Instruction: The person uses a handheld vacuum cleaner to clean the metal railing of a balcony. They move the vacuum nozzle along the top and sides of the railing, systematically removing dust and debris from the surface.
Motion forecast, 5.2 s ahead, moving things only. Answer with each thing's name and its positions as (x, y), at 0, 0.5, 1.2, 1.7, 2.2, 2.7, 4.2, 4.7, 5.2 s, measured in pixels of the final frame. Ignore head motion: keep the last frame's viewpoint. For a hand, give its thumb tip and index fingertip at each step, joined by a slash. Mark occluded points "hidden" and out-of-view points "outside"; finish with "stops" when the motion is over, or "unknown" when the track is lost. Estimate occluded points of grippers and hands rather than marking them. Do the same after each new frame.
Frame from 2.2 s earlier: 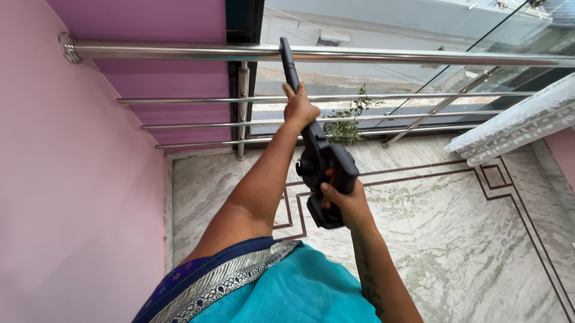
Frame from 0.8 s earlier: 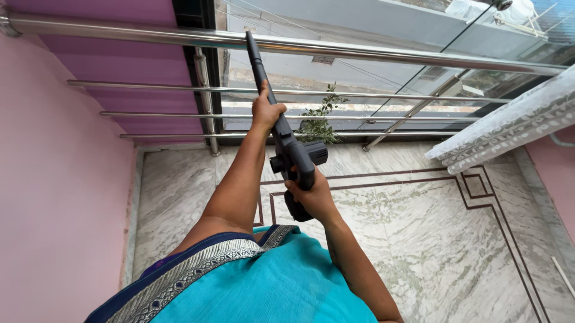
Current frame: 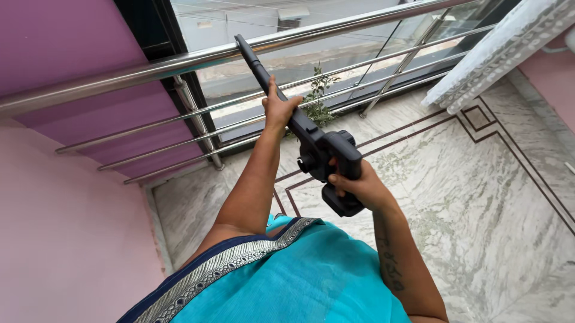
black handheld vacuum cleaner: (319, 151) (323, 160) (337, 169) (345, 132) (341, 120) (332, 131) (301, 143) (327, 138) (334, 134)
left hand: (299, 100)/(270, 78) (292, 92)/(271, 70) (303, 101)/(291, 91) (293, 67)/(282, 60) (297, 60)/(275, 48) (296, 65)/(278, 53) (271, 80)/(242, 62) (297, 73)/(268, 54) (305, 74)/(275, 58)
right hand: (330, 179)/(332, 165) (338, 190)/(340, 176) (348, 204)/(350, 184) (353, 166)/(364, 147) (355, 132)/(364, 113) (351, 164)/(361, 123) (301, 180)/(319, 154) (332, 171)/(350, 142) (342, 167)/(358, 144)

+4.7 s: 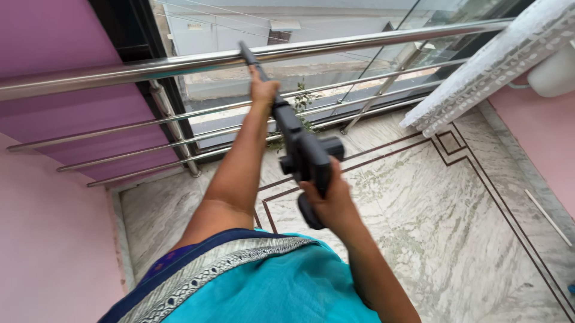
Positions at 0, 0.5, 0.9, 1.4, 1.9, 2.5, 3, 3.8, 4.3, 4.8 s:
black handheld vacuum cleaner: (301, 151) (308, 147) (316, 143) (313, 142) (311, 145) (323, 145) (324, 147) (345, 151) (340, 151) (336, 147)
left hand: (277, 85)/(250, 64) (285, 88)/(257, 68) (286, 85)/(258, 65) (279, 83)/(250, 63) (282, 81)/(253, 62) (289, 85)/(261, 65) (302, 84)/(277, 63) (320, 90)/(297, 68) (315, 88)/(292, 64) (313, 86)/(292, 61)
right hand: (304, 184)/(322, 157) (313, 180)/(330, 159) (326, 173)/(340, 159) (328, 168)/(341, 155) (319, 176)/(336, 155) (335, 173)/(350, 156) (331, 179)/(347, 162) (353, 179)/(366, 168) (349, 178)/(361, 169) (344, 176)/(357, 164)

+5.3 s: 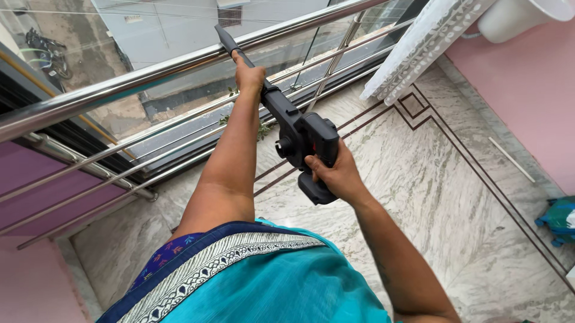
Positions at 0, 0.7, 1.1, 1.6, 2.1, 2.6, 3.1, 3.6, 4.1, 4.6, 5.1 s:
black handheld vacuum cleaner: (296, 132) (316, 141) (309, 135) (309, 139) (304, 136) (304, 135) (307, 135) (307, 136) (316, 137) (316, 139) (328, 145)
left hand: (262, 71)/(232, 51) (280, 77)/(252, 54) (275, 72)/(248, 51) (279, 76)/(252, 54) (274, 73)/(246, 52) (274, 73)/(246, 53) (277, 75)/(249, 54) (277, 75)/(250, 54) (284, 76)/(259, 55) (286, 76)/(259, 54) (298, 80)/(270, 58)
right hand: (308, 159)/(316, 144) (327, 162)/(335, 150) (321, 157)/(329, 146) (316, 166)/(325, 156) (310, 165)/(320, 153) (308, 164)/(320, 152) (312, 166)/(324, 155) (311, 165)/(323, 153) (321, 161)/(333, 148) (321, 165)/(333, 153) (332, 171)/(342, 162)

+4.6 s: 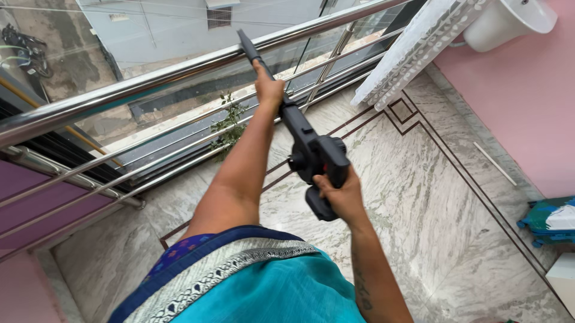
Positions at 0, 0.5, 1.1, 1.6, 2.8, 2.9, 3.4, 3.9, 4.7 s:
black handheld vacuum cleaner: (310, 148) (322, 155) (314, 152) (326, 151) (316, 152) (313, 154) (318, 150) (322, 144) (322, 123)
left hand: (279, 83)/(252, 60) (292, 87)/(263, 64) (285, 84)/(257, 61) (297, 84)/(270, 60) (287, 87)/(258, 64) (283, 86)/(253, 65) (288, 85)/(259, 62) (295, 78)/(268, 54) (314, 83)/(292, 51)
right hand: (315, 177)/(327, 165) (326, 184)/(336, 174) (318, 184)/(328, 173) (329, 181)/(340, 172) (320, 186)/(330, 175) (320, 189)/(330, 179) (323, 185)/(334, 175) (327, 177)/(339, 167) (318, 151)/(329, 136)

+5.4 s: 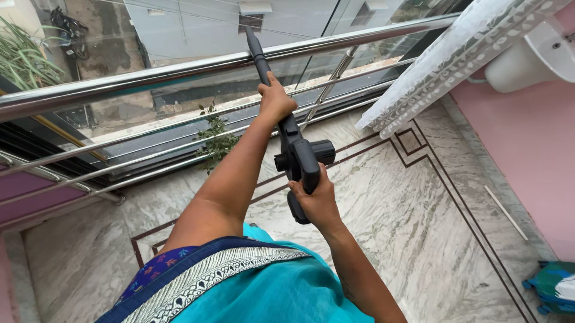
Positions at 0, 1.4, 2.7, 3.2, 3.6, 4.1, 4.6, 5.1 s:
black handheld vacuum cleaner: (296, 151) (309, 148) (343, 152) (344, 152) (338, 155) stops
left hand: (290, 106)/(265, 74) (300, 99)/(277, 69) (326, 102)/(302, 73) (333, 104)/(309, 73) (327, 106)/(300, 76) (322, 107)/(295, 77) (326, 106)/(302, 76) (328, 107)/(304, 76)
right hand: (291, 184)/(304, 170) (312, 186)/(318, 162) (348, 180)/(355, 174) (349, 181)/(357, 174) (341, 184)/(351, 179) (337, 185)/(346, 176) stops

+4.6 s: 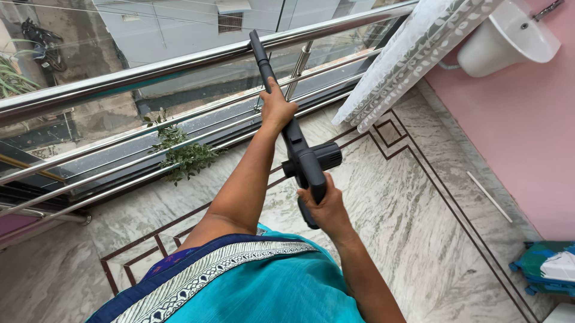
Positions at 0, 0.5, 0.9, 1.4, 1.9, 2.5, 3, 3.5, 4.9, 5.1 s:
black handheld vacuum cleaner: (303, 159) (302, 160) (315, 158) (318, 158) (315, 159) (320, 161) (323, 160) (314, 161) stops
left hand: (293, 107)/(266, 77) (295, 108)/(268, 77) (311, 108)/(288, 77) (313, 109)/(291, 78) (308, 109)/(284, 77) (316, 112)/(293, 80) (318, 110)/(295, 78) (307, 111)/(283, 80) (314, 112)/(292, 79) (305, 113)/(281, 81)
right hand: (298, 191)/(309, 181) (296, 192)/(307, 182) (308, 186)/(317, 179) (309, 186)/(322, 176) (307, 186)/(319, 178) (311, 188)/(323, 181) (315, 189)/(327, 182) (307, 190)/(320, 179) (306, 190)/(318, 181) (306, 194)/(315, 186)

